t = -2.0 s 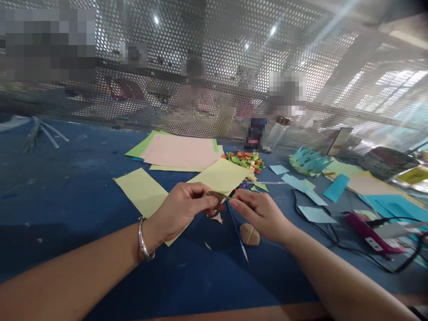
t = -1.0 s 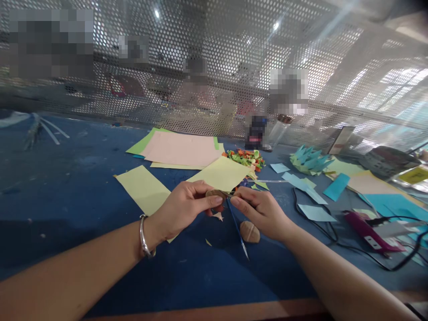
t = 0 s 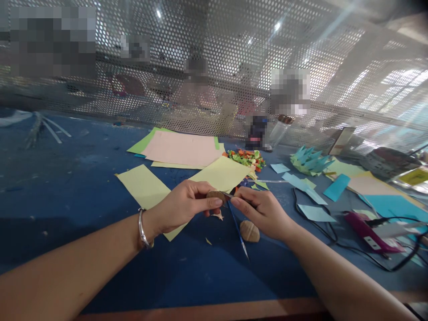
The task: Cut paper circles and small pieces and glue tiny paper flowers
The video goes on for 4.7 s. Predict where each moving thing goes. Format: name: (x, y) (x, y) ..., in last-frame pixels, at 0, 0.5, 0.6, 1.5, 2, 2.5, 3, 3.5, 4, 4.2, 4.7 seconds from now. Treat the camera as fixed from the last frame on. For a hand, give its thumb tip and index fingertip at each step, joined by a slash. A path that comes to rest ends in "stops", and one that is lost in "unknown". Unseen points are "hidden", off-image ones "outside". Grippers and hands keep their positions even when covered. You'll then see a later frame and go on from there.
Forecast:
small metal thread snips: (231, 196) (231, 196) (231, 196) (233, 188) (233, 193) (230, 192) (229, 194) (229, 193) (234, 185) (230, 190) (235, 201)
round brown cardboard disc: (216, 196) (216, 197) (216, 197) (216, 199) (219, 199) (220, 198) (221, 199) (220, 199) (215, 222) (215, 225) (205, 247)
small yellow paper circle: hidden hidden hidden hidden hidden hidden hidden hidden (216, 232) (220, 224) (212, 233)
left hand: (226, 203)/(225, 213) (225, 204)/(224, 213) (225, 204)/(221, 215) (225, 208)/(222, 217) (229, 208)/(226, 212) (227, 200)/(231, 201) (228, 201)/(230, 205) (228, 200)/(231, 206) (223, 227)/(222, 221) (221, 234)/(221, 223) (217, 237)/(211, 228)
right hand: (232, 200)/(245, 212) (232, 201)/(244, 213) (231, 201)/(244, 213) (234, 194)/(238, 204) (226, 203)/(233, 208) (232, 196)/(236, 209) (231, 199)/(236, 210) (232, 198)/(242, 212) (236, 189)/(242, 202) (230, 196)/(242, 206) (233, 204)/(248, 212)

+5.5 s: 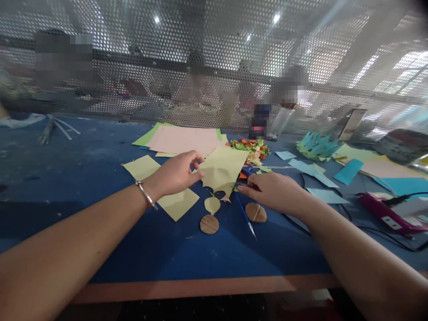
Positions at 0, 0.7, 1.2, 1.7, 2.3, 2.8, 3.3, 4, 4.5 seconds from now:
small metal thread snips: (242, 185) hidden hidden hidden hidden hidden (271, 143) (285, 140) (285, 142)
yellow paper sheet with scalloped cut edge: (223, 169) (189, 141) (141, 76) (170, 125) (178, 134) (194, 116) (174, 134) stops
pink paper sheet with cut edge: (187, 140) (187, 140) (187, 140) (187, 140) (208, 144) (225, 136) (242, 165) (241, 145) (233, 155)
left hand: (206, 174)/(204, 165) (174, 143)/(166, 126) (153, 123)/(148, 87) (192, 149)/(192, 140) (191, 149)/(199, 145) (198, 146)/(207, 143) unknown
right hand: (239, 188)/(255, 195) (239, 191)/(254, 198) (239, 192)/(254, 198) (238, 191)/(253, 198) (240, 188)/(255, 194) (253, 152)/(260, 165) (260, 148)/(261, 153) (268, 149)/(273, 154) (265, 149)/(270, 153)

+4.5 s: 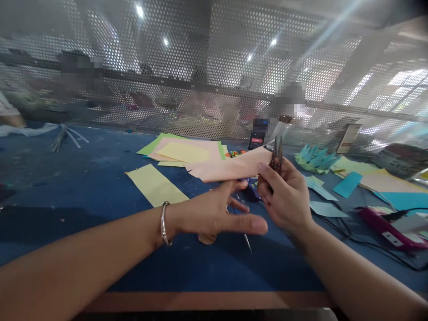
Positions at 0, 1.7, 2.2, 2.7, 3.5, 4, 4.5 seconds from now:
small metal thread snips: (277, 158) (273, 191) (272, 164) (273, 159) (248, 171) (255, 163) (240, 175)
oval brown cardboard disc: hidden (268, 208) (265, 181) (264, 172) (240, 188) (243, 179) (231, 184)
pink paper sheet with cut edge: (231, 167) (208, 174) (203, 175) (201, 177) (186, 174) (191, 169) (204, 177)
right hand: (259, 163)/(264, 166) (265, 211)/(272, 205) (263, 177)/(273, 185) (261, 163)/(259, 170) (237, 182)/(234, 184) (242, 171)/(244, 177) (230, 186)/(240, 194)

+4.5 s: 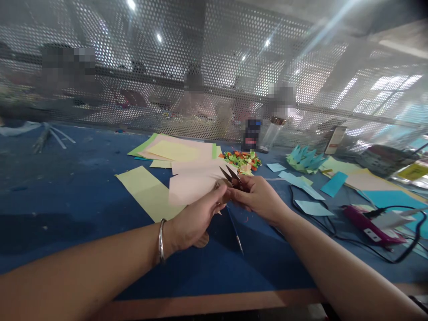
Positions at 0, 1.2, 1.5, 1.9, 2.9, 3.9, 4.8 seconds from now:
small metal thread snips: (233, 178) (238, 174) (238, 175) (238, 175) (230, 191) (230, 193) (223, 179)
oval brown cardboard disc: (224, 187) (220, 186) (220, 186) (219, 186) (213, 188) (211, 190) (201, 178)
pink paper sheet with cut edge: (196, 182) (195, 180) (194, 181) (194, 181) (191, 181) (189, 176) (180, 177)
left hand: (230, 185)/(241, 189) (210, 181)/(219, 178) (214, 183)/(222, 181) (229, 191)/(235, 187) (223, 194)/(219, 191) (212, 188)/(217, 188) (206, 176)/(206, 180)
right hand: (222, 189)/(233, 197) (227, 181)/(233, 191) (227, 181)/(234, 193) (227, 180)/(236, 196) (219, 202)/(217, 181) (216, 203)/(216, 181) (223, 183)/(220, 194)

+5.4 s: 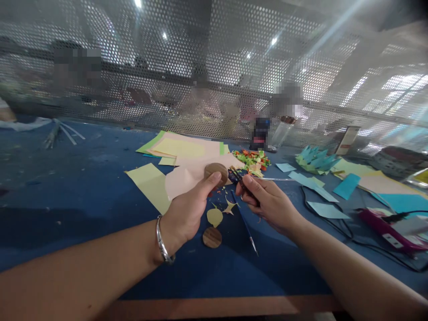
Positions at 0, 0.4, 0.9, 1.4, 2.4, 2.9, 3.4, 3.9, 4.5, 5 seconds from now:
oval brown cardboard disc: (216, 175) (222, 178) (227, 180) (229, 179) (228, 178) (228, 179) (226, 179) (223, 175) (229, 182) (230, 181)
pink paper sheet with cut edge: (194, 174) (198, 176) (206, 176) (206, 175) (206, 175) (204, 174) (203, 172) (201, 166) (208, 165) (210, 163)
left hand: (221, 173)/(220, 172) (228, 176)/(230, 173) (234, 175)/(237, 173) (236, 177)/(237, 169) (232, 178)/(236, 169) (231, 178)/(229, 171) (231, 176)/(229, 171) (228, 180)/(231, 172) (236, 181)/(238, 173) (238, 179)/(240, 173)

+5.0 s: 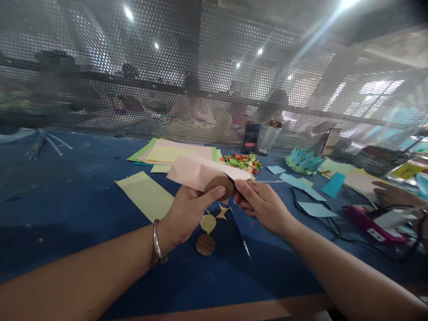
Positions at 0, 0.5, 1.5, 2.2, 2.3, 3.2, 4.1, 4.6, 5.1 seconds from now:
pink paper sheet with cut edge: (200, 171) (201, 173) (202, 164) (206, 157) (206, 158) (212, 159) (223, 154) (229, 156) (231, 157)
left hand: (228, 186)/(230, 179) (228, 188)/(229, 179) (226, 188)/(228, 192) (224, 187)/(226, 190) (224, 187)/(226, 189) (224, 190)/(225, 190) (223, 192)/(225, 195) (222, 195)/(224, 197) (225, 195)/(226, 191)
right hand: (236, 180)/(237, 203) (237, 180)/(238, 202) (237, 183)/(241, 203) (238, 183)/(240, 202) (238, 183)/(238, 202) (238, 185)/(245, 203) (236, 187)/(248, 205) stops

